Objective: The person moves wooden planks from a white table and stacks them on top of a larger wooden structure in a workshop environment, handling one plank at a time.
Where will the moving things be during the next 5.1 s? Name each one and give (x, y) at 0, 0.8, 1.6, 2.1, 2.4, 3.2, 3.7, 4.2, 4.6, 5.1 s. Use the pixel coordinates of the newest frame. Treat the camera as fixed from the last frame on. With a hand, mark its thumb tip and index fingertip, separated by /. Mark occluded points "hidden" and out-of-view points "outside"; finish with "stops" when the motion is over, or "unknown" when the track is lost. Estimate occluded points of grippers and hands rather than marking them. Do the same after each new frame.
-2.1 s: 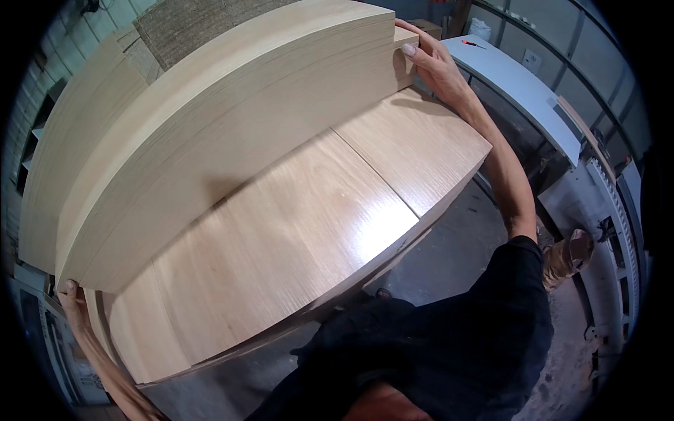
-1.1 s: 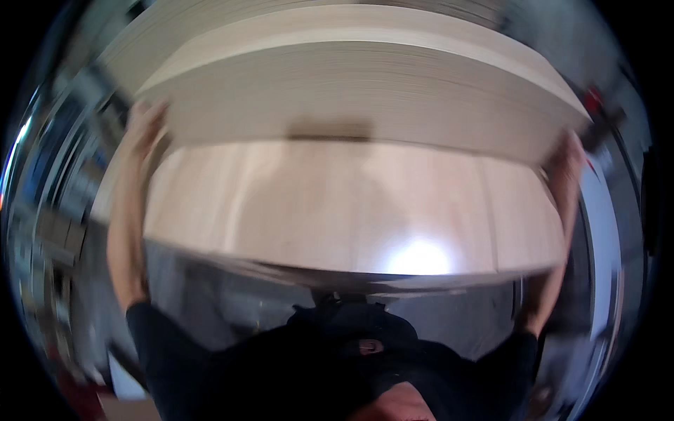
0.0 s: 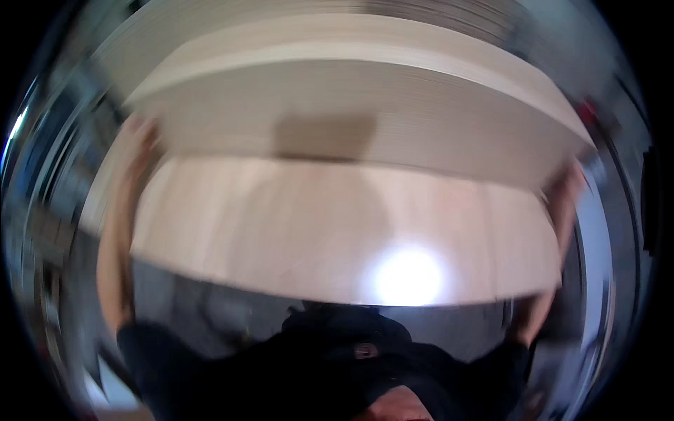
stack of light wooden planks: (342, 84) (404, 67) (360, 79) (374, 70) (374, 70) (374, 70) (374, 70) (374, 70) (370, 91) (367, 107)
left hand: (153, 119)/(154, 123) (98, 127)/(112, 104) (112, 126)/(122, 115) (102, 134)/(105, 126) (257, 329)/(245, 313) (530, 276)/(529, 275) (511, 220)/(507, 217) (534, 147)/(541, 150) (514, 107)/(503, 103) (522, 112)/(504, 113)
right hand: (568, 161)/(553, 155) (557, 115)/(539, 93) (558, 111)/(541, 91) (519, 135)/(511, 120) (498, 256)/(488, 261) (506, 297)/(501, 298) (505, 233)/(500, 234) (489, 127)/(474, 121) (481, 67)/(442, 49) (484, 65)/(439, 55)

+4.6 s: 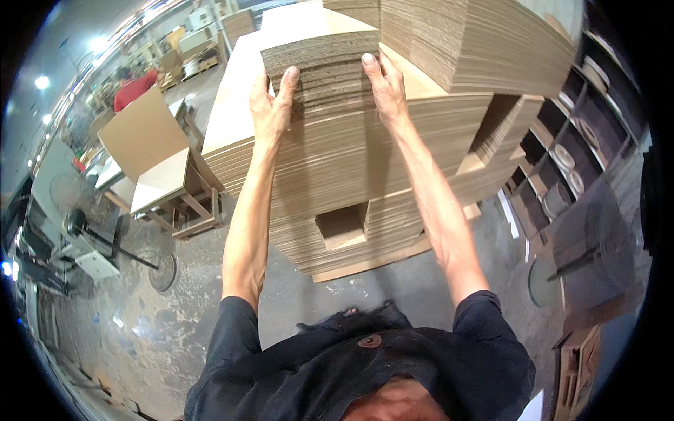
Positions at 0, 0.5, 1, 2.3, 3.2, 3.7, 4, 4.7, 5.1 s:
stack of light wooden planks: (319, 55) (309, 60) (310, 63) (306, 69) (294, 56) hidden hidden hidden hidden
left hand: (299, 70)/(274, 52) (289, 71)/(286, 68) (287, 70)/(284, 70) (281, 77)/(254, 59) (398, 318)/(401, 309) (434, 408)/(435, 405) outside outside outside
right hand: (365, 57)/(371, 43) (367, 55)/(367, 48) (371, 54)/(368, 48) (362, 76)/(372, 56) (404, 356)/(402, 354) outside outside outside outside

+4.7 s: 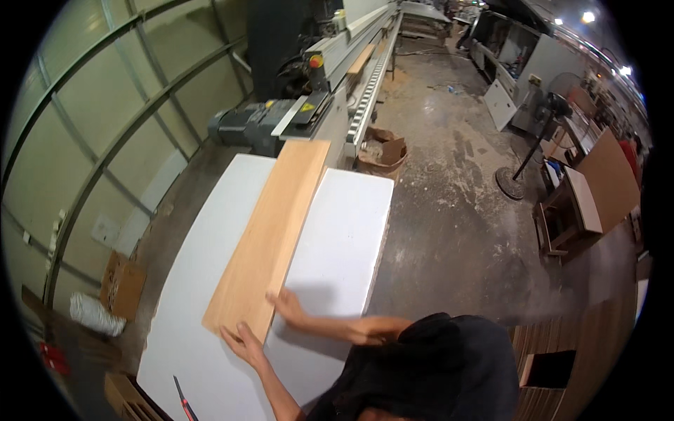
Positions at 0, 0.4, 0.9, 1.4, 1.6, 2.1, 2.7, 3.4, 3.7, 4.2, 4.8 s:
light wooden plank: (255, 262) (255, 262) (255, 262) (274, 231) (275, 214) (302, 180) (302, 180) (302, 180) (302, 180) (277, 218) (309, 249)
light wooden plank: (269, 237) (267, 255) (267, 245) (277, 206) (283, 182) (293, 174) (293, 174) (293, 174) (293, 174) (280, 210) (313, 241)
light wooden plank: (361, 59) (361, 59) (361, 59) (361, 59) (361, 59) (342, 80) (334, 91) (307, 136) (276, 186) (277, 212) (311, 242)
left hand: (239, 326)/(224, 325) (241, 347)/(219, 345) (263, 348)/(231, 341) (259, 331)/(228, 325) (256, 335)/(227, 328) (274, 245)/(256, 242) (274, 178)/(268, 184) (243, 271)/(236, 274) (225, 338)/(222, 340) (221, 333)/(210, 336) (231, 335)/(217, 335)
right hand: (269, 295)/(268, 291) (272, 332)/(277, 328) (277, 297)/(262, 282) (291, 229)/(281, 220) (306, 153)/(306, 144) (327, 118)/(331, 109) (326, 119)/(329, 113) (332, 115)/(338, 105) (313, 164)/(313, 151) (303, 176)/(309, 168) (360, 201)/(368, 193)

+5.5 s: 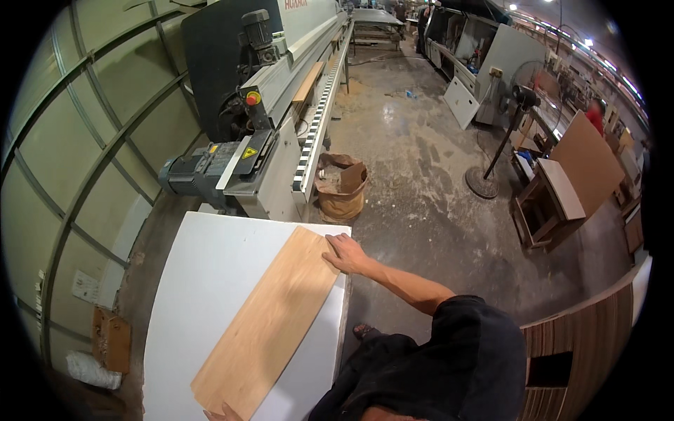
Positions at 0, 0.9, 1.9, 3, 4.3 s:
light wooden plank: (269, 323) (267, 313) (267, 315) (275, 293) (275, 293)
light wooden plank: (269, 321) (267, 312) (266, 314) (275, 292) (275, 292)
light wooden plank: (268, 320) (265, 312) (265, 313) (274, 290) (274, 290)
light wooden plank: (307, 83) (307, 83) (307, 83) (233, 197) (253, 278)
left hand: (224, 404)/(210, 405) (234, 411)/(220, 402) (224, 404)/(213, 408) (204, 296)/(205, 299) (212, 396)/(204, 398)
right hand: (326, 254)/(331, 239) (321, 242)/(321, 231) (317, 239)/(319, 234) (264, 190)/(264, 174) (293, 233)/(305, 227)

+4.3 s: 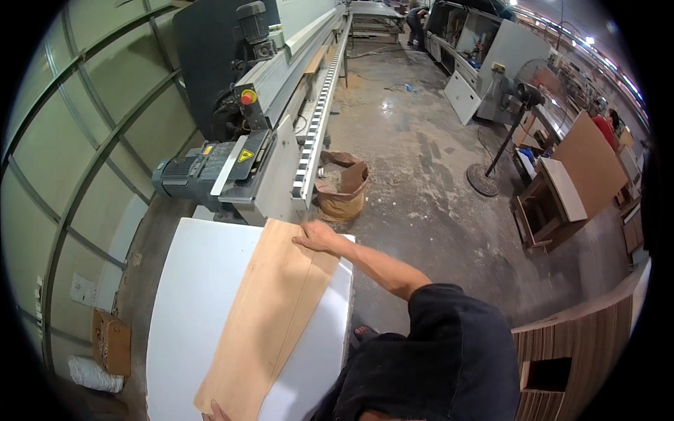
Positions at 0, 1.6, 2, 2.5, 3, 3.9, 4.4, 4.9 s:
light wooden plank: (290, 310) (321, 402) (324, 402) (269, 375) (274, 358) (436, 325) (534, 256) (613, 205)
light wooden plank: (289, 309) (316, 399) (319, 399) (265, 372) (271, 355) (435, 324) (532, 256) (613, 207)
light wooden plank: (289, 307) (311, 398) (313, 398) (260, 370) (266, 353) (438, 322) (533, 255) (614, 205)
light wooden plank: (256, 316) (300, 397) (302, 399) (247, 378) (247, 354) (463, 321) (542, 252) (612, 211)
left hand: (216, 405)/(208, 406) outside outside outside outside (360, 274)/(339, 256) (488, 193)/(473, 185) (536, 145)/(530, 146)
right hand: (294, 240)/(307, 233) (339, 206)/(331, 207) (337, 207)/(330, 209) (328, 218)/(316, 220) (329, 231)/(309, 229) (486, 277)/(475, 293) (577, 273)/(558, 289) unknown

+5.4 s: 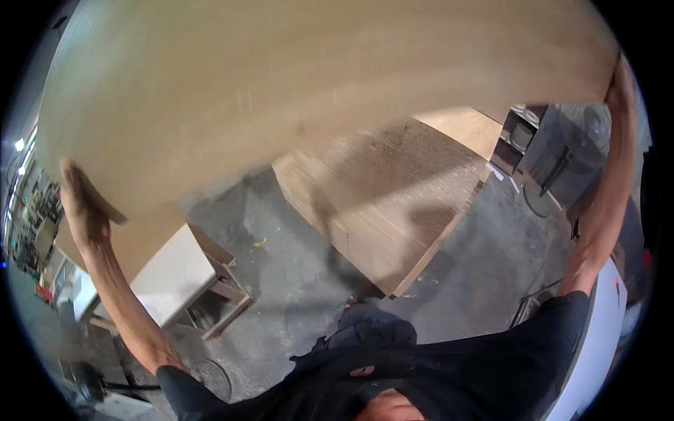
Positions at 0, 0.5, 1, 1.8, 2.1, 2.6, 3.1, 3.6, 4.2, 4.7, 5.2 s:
light wooden plank: (316, 68) (358, 8) (389, 32) (404, 25) (418, 28) (430, 35) (405, 35) (397, 28) (414, 29) (436, 31) (436, 31)
light wooden plank: (316, 65) (359, 4) (390, 28) (405, 22) (419, 24) (430, 31) (406, 31) (398, 24) (415, 26) (436, 27) (436, 27)
light wooden plank: (316, 63) outside (392, 24) (406, 19) (420, 21) (431, 28) (407, 27) (399, 20) (417, 22) (437, 23) (437, 23)
light wooden plank: (316, 60) outside (393, 12) (406, 12) (421, 15) (433, 21) (408, 20) (400, 13) (419, 14) (438, 17) (438, 17)
left hand: (64, 169)/(80, 150) outside outside/(314, 9) (287, 22)/(296, 18) (298, 21)/(301, 16) (305, 23)/(309, 18) (317, 23)/(318, 26) (309, 8)/(315, 7) (299, 10)/(309, 9) (280, 30)/(278, 24) (459, 333)/(466, 330)

